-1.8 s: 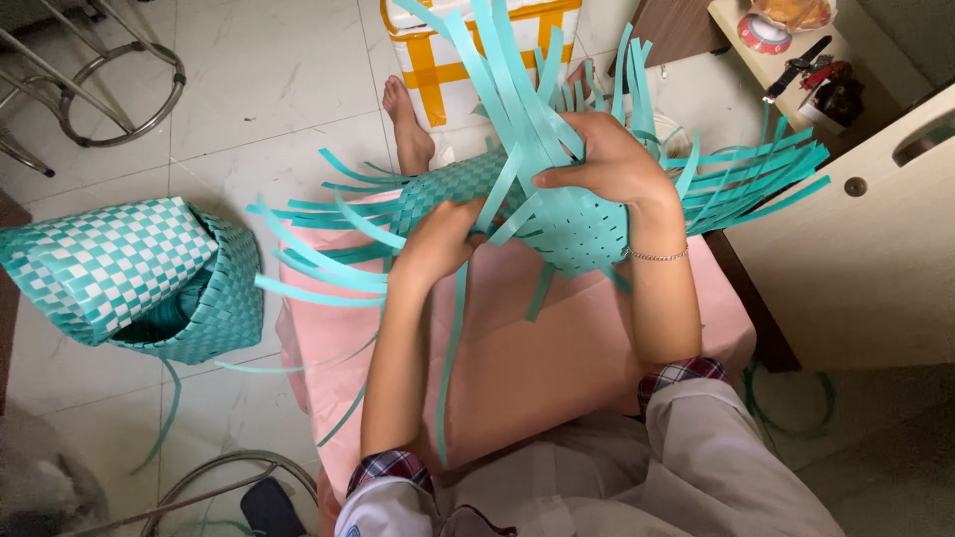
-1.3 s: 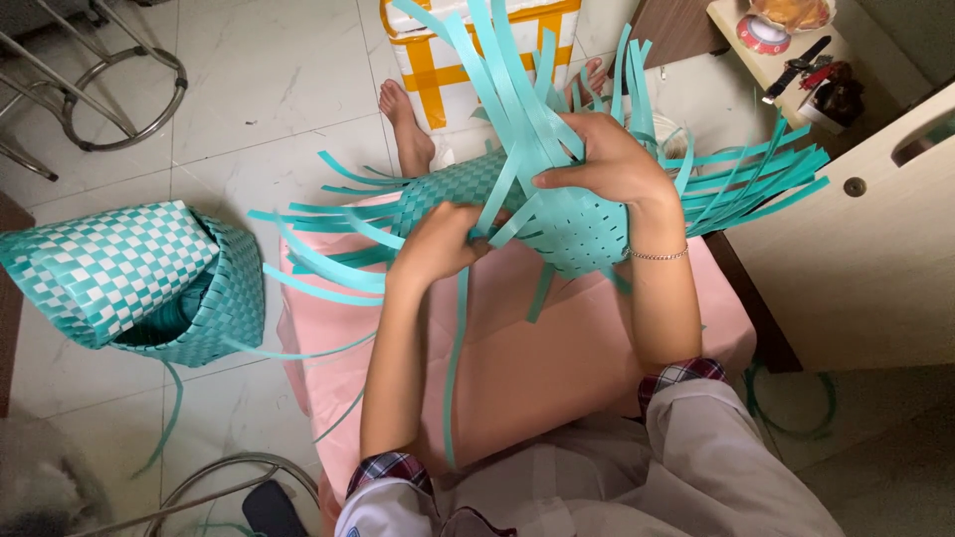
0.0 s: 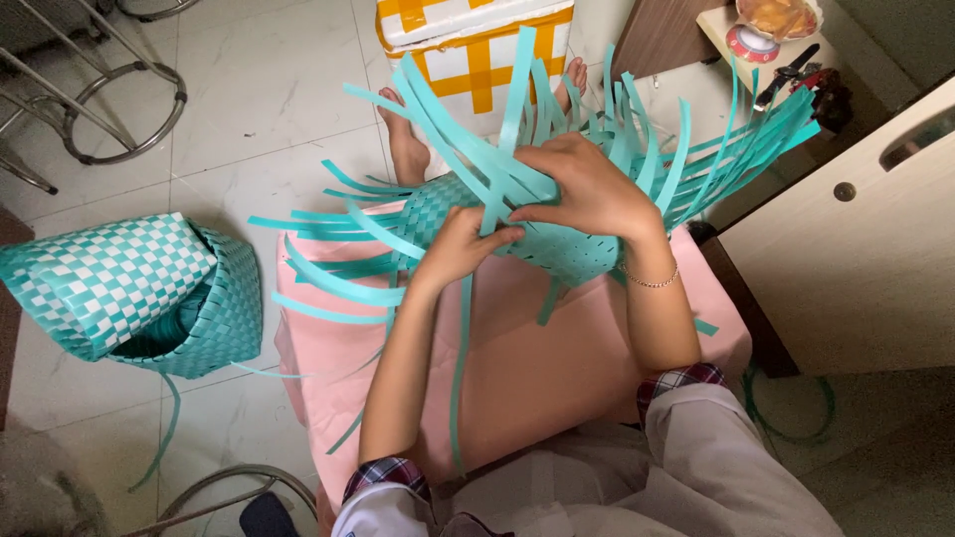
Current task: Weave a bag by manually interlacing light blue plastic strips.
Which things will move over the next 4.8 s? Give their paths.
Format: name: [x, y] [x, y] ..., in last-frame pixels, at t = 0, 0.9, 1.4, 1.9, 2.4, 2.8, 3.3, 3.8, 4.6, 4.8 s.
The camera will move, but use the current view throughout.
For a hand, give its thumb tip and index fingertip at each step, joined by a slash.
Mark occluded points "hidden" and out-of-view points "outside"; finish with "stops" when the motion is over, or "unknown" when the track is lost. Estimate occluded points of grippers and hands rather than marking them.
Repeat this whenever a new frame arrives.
partly woven light blue plastic strip bag: [530, 224] [510, 217] [483, 280] [460, 186] [468, 216] [486, 216] [486, 215] [486, 226] [494, 241] [498, 242]
left hand: [522, 232]/[519, 230] [431, 192]/[421, 173] [289, 312]/[282, 311] [322, 195]/[318, 157] [394, 185]/[398, 157] [392, 188]/[393, 162] [383, 188]/[385, 162] [406, 201]/[421, 181] [438, 197]/[451, 187] [485, 211]/[457, 163]
right hand: [517, 213]/[500, 169] [557, 154]/[553, 145] [620, 233]/[622, 206] [533, 278]/[515, 243] [484, 209]/[449, 164] [506, 194]/[502, 170] [527, 180]/[504, 169] [504, 215]/[476, 169] [490, 256]/[498, 239] [498, 247]/[487, 221]

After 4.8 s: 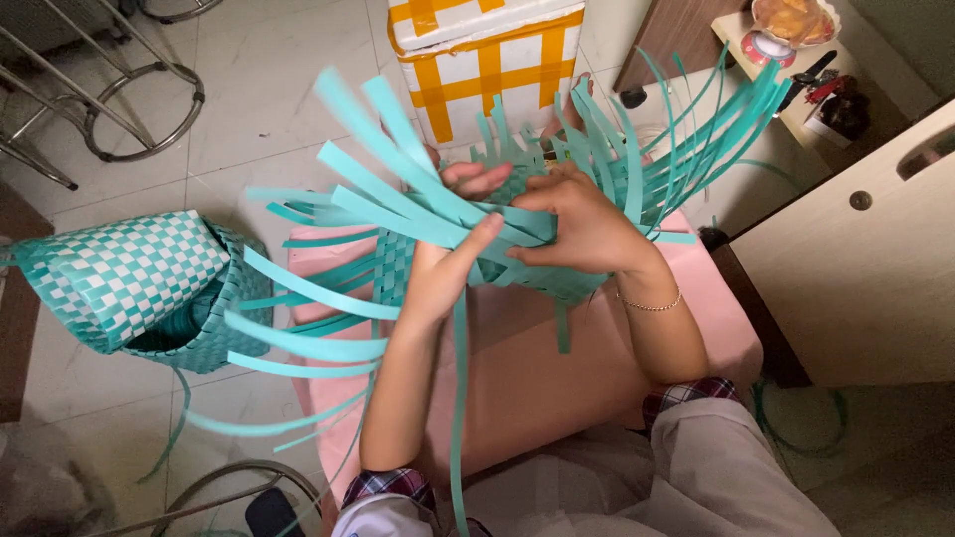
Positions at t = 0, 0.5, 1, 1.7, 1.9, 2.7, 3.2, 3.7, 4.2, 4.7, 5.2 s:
partly woven light blue plastic strip bag: [510, 246] [516, 231] [519, 234] [530, 227] stops
left hand: [499, 215]/[472, 166] [491, 266]/[491, 247] [456, 211]/[435, 182] [508, 219]/[508, 210] [508, 213]/[511, 202] [490, 198]/[485, 193] [510, 205]/[495, 201] [521, 219]/[521, 209] [511, 197]/[483, 179] [501, 205]/[487, 188] [514, 210]/[501, 202]
right hand: [510, 251]/[499, 225] [523, 215]/[526, 206] [523, 217]/[529, 204] [535, 190]/[550, 165] [531, 185]/[555, 172] [529, 206]/[564, 198] [523, 201]/[547, 193] [537, 171]/[551, 158] [528, 193]/[537, 183] [531, 199]/[540, 180] [530, 178]/[537, 160]

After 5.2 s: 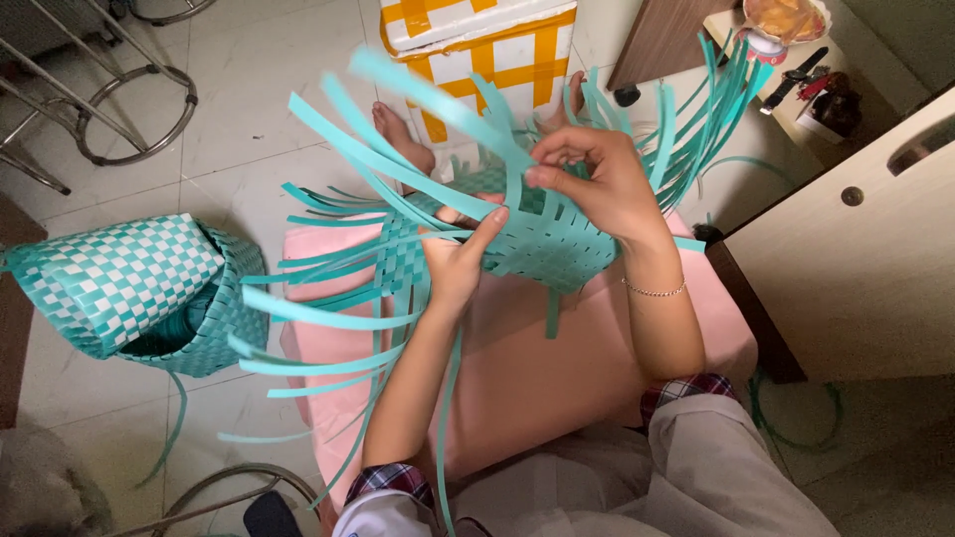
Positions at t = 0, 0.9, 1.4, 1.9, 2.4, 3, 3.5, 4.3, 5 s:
partly woven light blue plastic strip bag: [525, 231] [525, 229] [520, 220] [500, 224] [495, 199] [489, 192] [479, 181] [454, 169] [452, 162]
left hand: [507, 212]/[494, 204] [502, 200]/[461, 210] [463, 190]/[444, 174] [460, 181]/[459, 160] [446, 178]/[421, 136] [395, 167]/[400, 139] [380, 177]/[379, 155] [335, 196]/[337, 165] [331, 192]/[332, 160]
right hand: [523, 180]/[529, 162] [522, 185]/[519, 181] [553, 159]/[578, 166] [499, 199]/[492, 200] [503, 214]/[476, 210] [539, 165]/[514, 147] [563, 143]/[553, 128] [519, 251]/[497, 245] [494, 274]/[465, 229]

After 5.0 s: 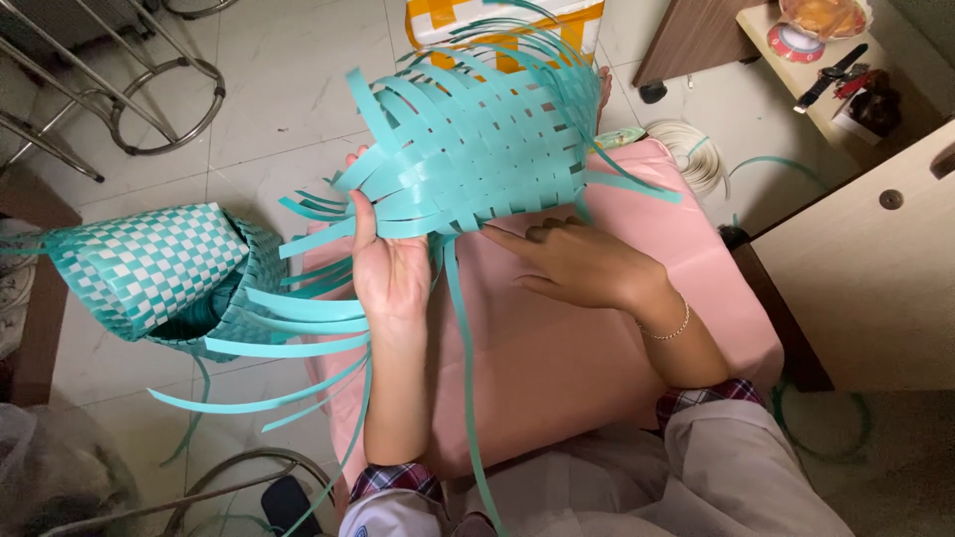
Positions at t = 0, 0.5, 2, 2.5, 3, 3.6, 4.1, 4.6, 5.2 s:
partly woven light blue plastic strip bag: [475, 161] [483, 163] [467, 246] [447, 345] [456, 233] [490, 224] [502, 215] [511, 219] [516, 216]
left hand: [352, 190]/[354, 157] [367, 187]/[372, 154] [301, 411]/[275, 410] [225, 454]/[233, 370] [350, 217]/[316, 167] [480, 234]/[353, 162] [501, 249]/[383, 167] [503, 265]/[428, 182] [513, 260]/[432, 163]
right hand: [515, 278]/[486, 230] [510, 280]/[484, 225] [582, 300]/[585, 219] [570, 379]/[545, 317] [543, 276]/[551, 187] [591, 300]/[603, 186] [600, 292]/[615, 180] [614, 302]/[623, 189] [617, 305]/[627, 191]

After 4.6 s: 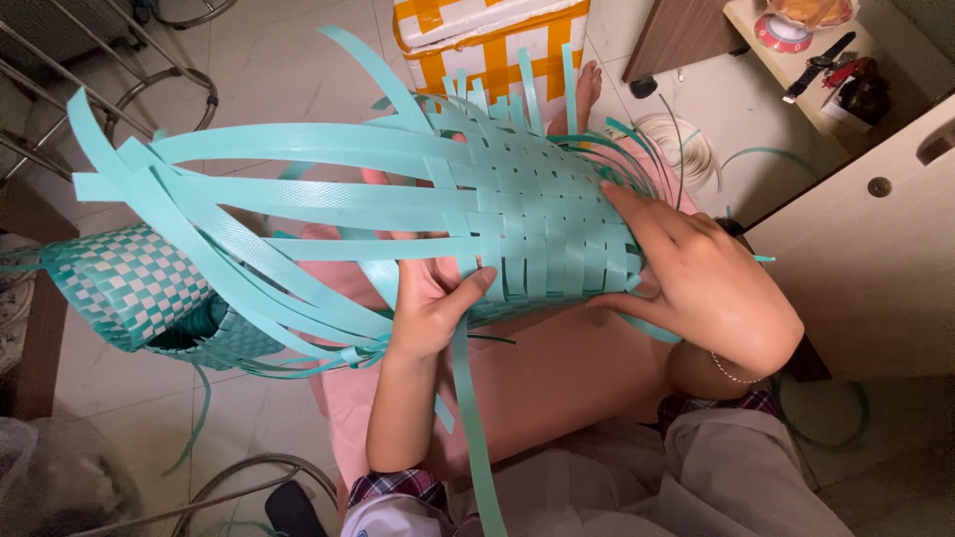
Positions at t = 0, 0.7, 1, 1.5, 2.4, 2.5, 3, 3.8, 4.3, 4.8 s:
left hand: [488, 267]/[411, 187] [498, 262]/[413, 168] [499, 263]/[405, 170] [514, 259]/[402, 164] [517, 258]/[470, 184] [513, 257]/[441, 177] [503, 262]/[466, 189] [496, 269]/[446, 184] [499, 244]/[448, 165] [506, 256]/[490, 202]
right hand: [601, 301]/[606, 188] [604, 303]/[610, 190] [607, 306]/[610, 192] [600, 307]/[609, 193] [604, 306]/[613, 189] [607, 309]/[612, 192] [608, 310]/[613, 194] [607, 314]/[612, 197] [611, 298]/[619, 187] [607, 209]/[597, 167]

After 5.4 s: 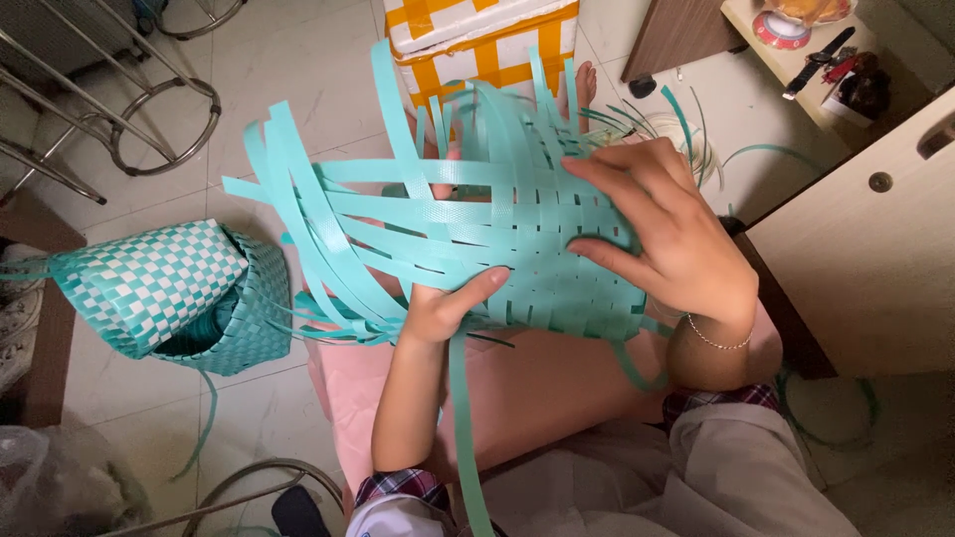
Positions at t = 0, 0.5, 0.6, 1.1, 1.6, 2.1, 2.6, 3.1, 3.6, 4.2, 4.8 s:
partly woven light blue plastic strip bag: [500, 239] [504, 238] [503, 235] [498, 237] [500, 235] [497, 223] [502, 244] [504, 251] [516, 262] [516, 266] [523, 272]
left hand: [499, 266]/[479, 209] [499, 242]/[449, 159] [499, 238]/[455, 159] [486, 222]/[468, 183] [504, 195]/[457, 177] [464, 202]/[428, 139] [455, 239]/[417, 173] [469, 243]/[438, 172] [516, 255]/[499, 177] [445, 194]/[438, 166] [472, 208]/[459, 179]
right hand: [572, 243]/[572, 165] [557, 241]/[572, 190] [554, 240]/[572, 187] [533, 233]/[551, 187] [537, 233]/[547, 191] [576, 237]/[579, 163] [615, 157]/[594, 122] [580, 151]/[572, 110] [571, 206]/[517, 182] [540, 221]/[499, 186] [541, 218]/[504, 186]

